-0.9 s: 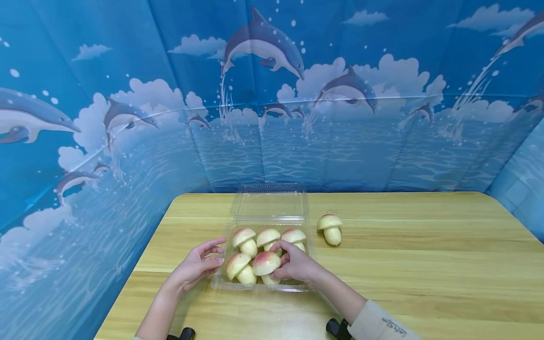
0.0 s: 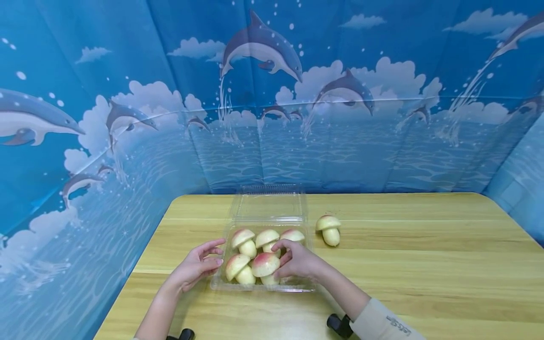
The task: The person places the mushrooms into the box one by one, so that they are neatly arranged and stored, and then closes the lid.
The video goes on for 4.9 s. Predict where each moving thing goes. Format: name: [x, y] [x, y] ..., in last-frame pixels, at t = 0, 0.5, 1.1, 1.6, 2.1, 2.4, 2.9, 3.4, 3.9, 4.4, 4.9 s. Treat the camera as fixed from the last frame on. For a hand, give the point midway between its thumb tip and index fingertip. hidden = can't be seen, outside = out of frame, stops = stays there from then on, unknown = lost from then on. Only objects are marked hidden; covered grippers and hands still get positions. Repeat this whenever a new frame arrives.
right hand: [281, 264] [284, 261] [294, 256] [305, 247] [318, 241] [326, 237] [340, 231] [347, 230] [348, 230] [344, 228] [340, 226]

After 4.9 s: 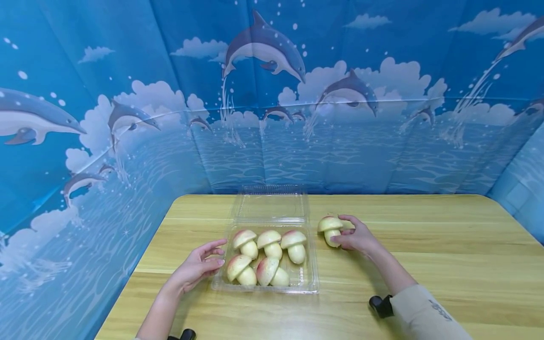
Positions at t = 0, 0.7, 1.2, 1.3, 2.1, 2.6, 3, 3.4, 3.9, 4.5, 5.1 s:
pale yellow mushroom with pink-tipped cap: [331, 230] [328, 231] [327, 232] [326, 232] [327, 235] [329, 236] [328, 237] [326, 236] [317, 241] [302, 252] [296, 259]
right hand: [342, 227] [340, 228] [338, 229] [338, 230] [338, 233] [340, 234] [341, 234] [338, 233] [329, 238] [314, 248] [307, 258]

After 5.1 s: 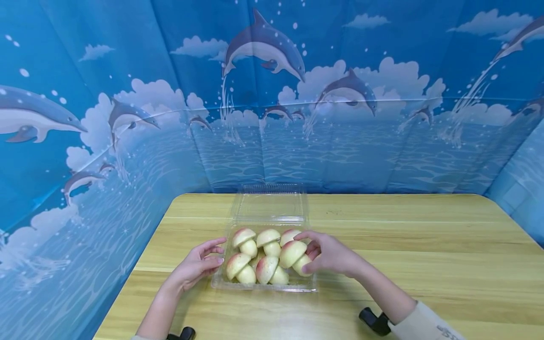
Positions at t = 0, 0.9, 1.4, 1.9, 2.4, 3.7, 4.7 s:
right hand: [306, 256] [300, 260] [299, 260] [299, 261] [301, 259] [307, 257] [320, 240]

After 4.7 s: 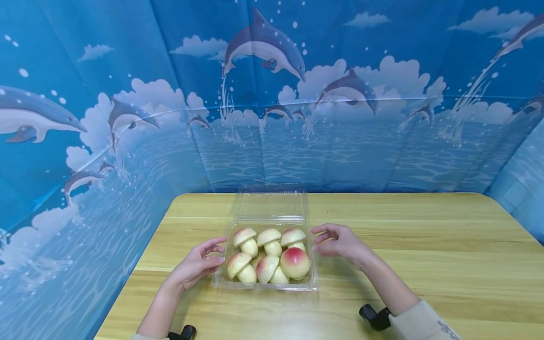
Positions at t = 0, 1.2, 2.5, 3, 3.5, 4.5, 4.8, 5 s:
clear plastic box's hinged lid: [271, 202] [271, 202] [271, 198] [270, 187] [270, 184] [264, 200] [265, 197] [263, 209]
left hand: [233, 249] [230, 222] [239, 217] [238, 217] [238, 218] [238, 222] stops
right hand: [321, 240] [320, 223] [319, 216] [319, 216] [318, 217] [318, 222] stops

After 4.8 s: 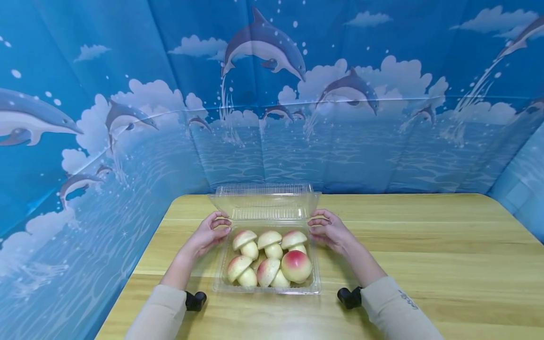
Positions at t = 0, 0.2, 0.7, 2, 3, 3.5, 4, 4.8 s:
clear plastic box's hinged lid: [265, 199] [264, 212] [263, 218] [268, 246] [269, 254] stops
left hand: [238, 224] [238, 224] [234, 219] [237, 226] [232, 243] [228, 257] [228, 263] [229, 264]
right hand: [319, 223] [319, 224] [319, 224] [319, 224] [323, 240] [325, 256] [326, 262] [323, 264]

